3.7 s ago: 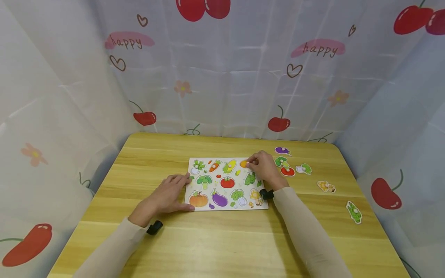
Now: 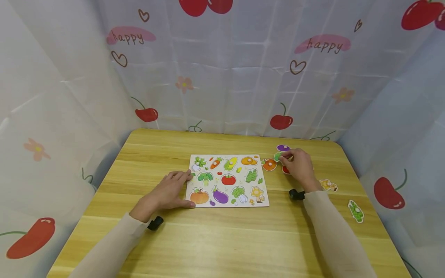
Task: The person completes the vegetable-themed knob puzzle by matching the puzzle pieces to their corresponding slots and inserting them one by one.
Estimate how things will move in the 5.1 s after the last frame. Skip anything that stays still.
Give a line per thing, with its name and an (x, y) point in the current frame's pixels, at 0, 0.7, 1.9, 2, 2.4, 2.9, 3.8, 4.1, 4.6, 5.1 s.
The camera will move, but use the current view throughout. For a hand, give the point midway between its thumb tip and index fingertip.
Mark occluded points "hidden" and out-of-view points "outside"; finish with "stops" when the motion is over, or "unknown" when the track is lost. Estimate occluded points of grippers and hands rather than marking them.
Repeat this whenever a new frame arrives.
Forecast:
green broccoli puzzle piece: (280, 158) (257, 158) (209, 178) (208, 178) (206, 178) stops
right hand: (283, 159) (261, 160) (212, 177) (210, 178) (207, 179) (204, 178) (204, 178) (204, 178) (205, 178) (211, 177)

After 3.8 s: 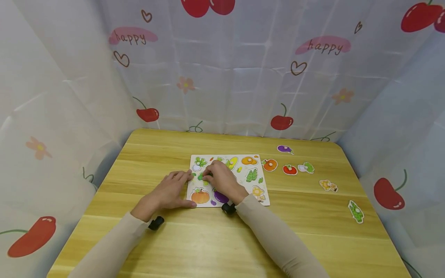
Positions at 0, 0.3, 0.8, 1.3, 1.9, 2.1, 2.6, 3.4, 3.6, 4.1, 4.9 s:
right hand: (205, 178) (205, 178) (206, 178) (212, 177) (227, 173) (232, 172) (251, 168) (286, 167) (288, 167) (289, 168) (284, 167)

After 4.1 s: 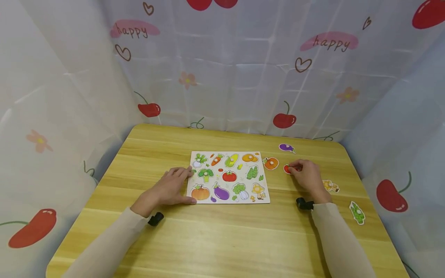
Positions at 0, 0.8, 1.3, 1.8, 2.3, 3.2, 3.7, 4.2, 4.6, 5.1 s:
red tomato puzzle piece: (290, 168) (285, 167) (271, 165) (255, 170) (240, 173) (229, 176) stops
right hand: (291, 168) (286, 166) (273, 165) (256, 169) (240, 174) (228, 175) stops

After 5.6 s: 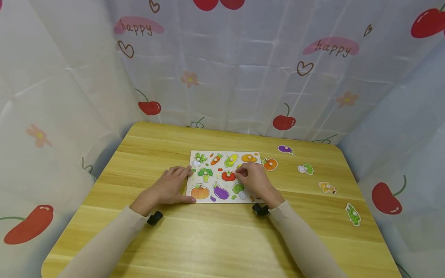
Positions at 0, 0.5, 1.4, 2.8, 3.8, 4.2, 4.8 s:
green pea pod puzzle piece: (353, 215) (353, 215) hidden (312, 199) (268, 175) (260, 174) (253, 173)
right hand: (237, 175) (259, 172) (337, 196) (314, 198) (272, 175) (263, 173) (254, 172)

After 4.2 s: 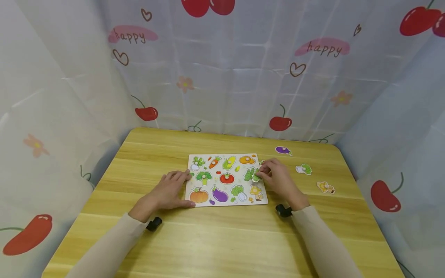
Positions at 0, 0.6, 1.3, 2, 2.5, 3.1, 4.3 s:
right hand: (261, 175) (252, 174) (250, 174) (251, 175) (250, 175) (256, 171) (271, 166)

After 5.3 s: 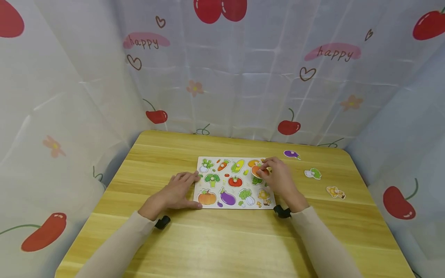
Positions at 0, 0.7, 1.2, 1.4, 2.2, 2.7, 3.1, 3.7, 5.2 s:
orange pumpkin puzzle piece: (259, 171) (228, 182) (211, 194) (206, 198) stops
purple eggplant puzzle piece: (291, 154) (291, 154) (291, 154) (291, 154) (291, 154) (291, 154) (291, 154) (291, 154) (281, 164)
right hand: (261, 173) (230, 184) (213, 195) (209, 198) (205, 198) (207, 197) (216, 195) (248, 179) (279, 164)

